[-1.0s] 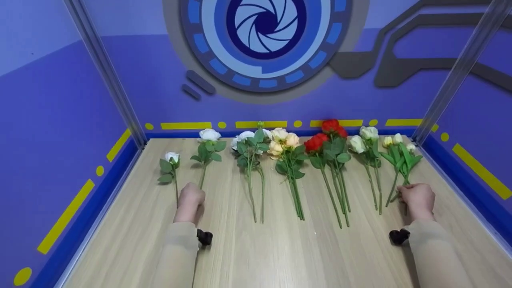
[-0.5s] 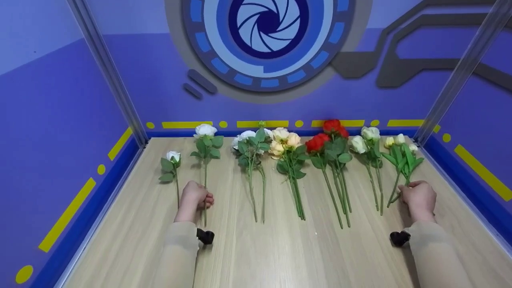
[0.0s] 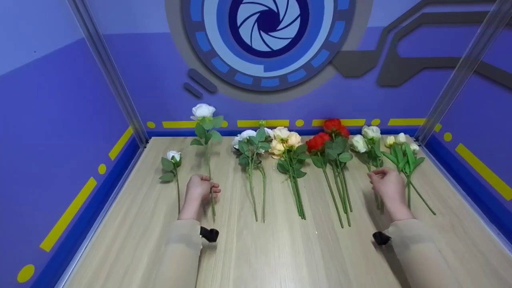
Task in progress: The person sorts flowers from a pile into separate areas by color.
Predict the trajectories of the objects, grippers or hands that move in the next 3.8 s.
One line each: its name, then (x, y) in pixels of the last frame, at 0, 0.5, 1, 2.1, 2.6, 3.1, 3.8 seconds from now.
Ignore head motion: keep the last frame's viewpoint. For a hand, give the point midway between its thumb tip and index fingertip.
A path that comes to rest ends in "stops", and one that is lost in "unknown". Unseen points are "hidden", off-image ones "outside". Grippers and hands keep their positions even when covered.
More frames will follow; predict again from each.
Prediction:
large white rose: (208, 150) (219, 139) (245, 138) (258, 155) stops
left hand: (214, 184) (231, 177) (255, 178) (236, 180) (211, 181) (180, 187) (185, 195)
right hand: (372, 176) (328, 180) (279, 200) (265, 205) (266, 207) (266, 207) (268, 202)

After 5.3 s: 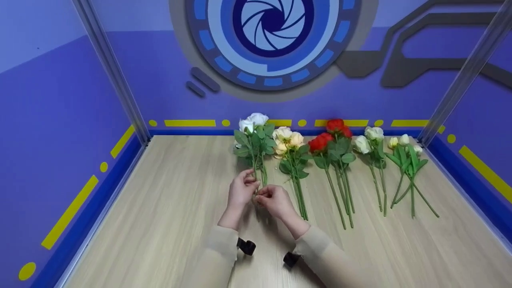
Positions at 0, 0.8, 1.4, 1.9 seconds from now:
small white rose: (251, 152) (264, 160) (266, 159) hidden
left hand: (259, 178) (264, 189) (264, 193) unknown
right hand: (260, 200) (264, 203) (266, 188) unknown

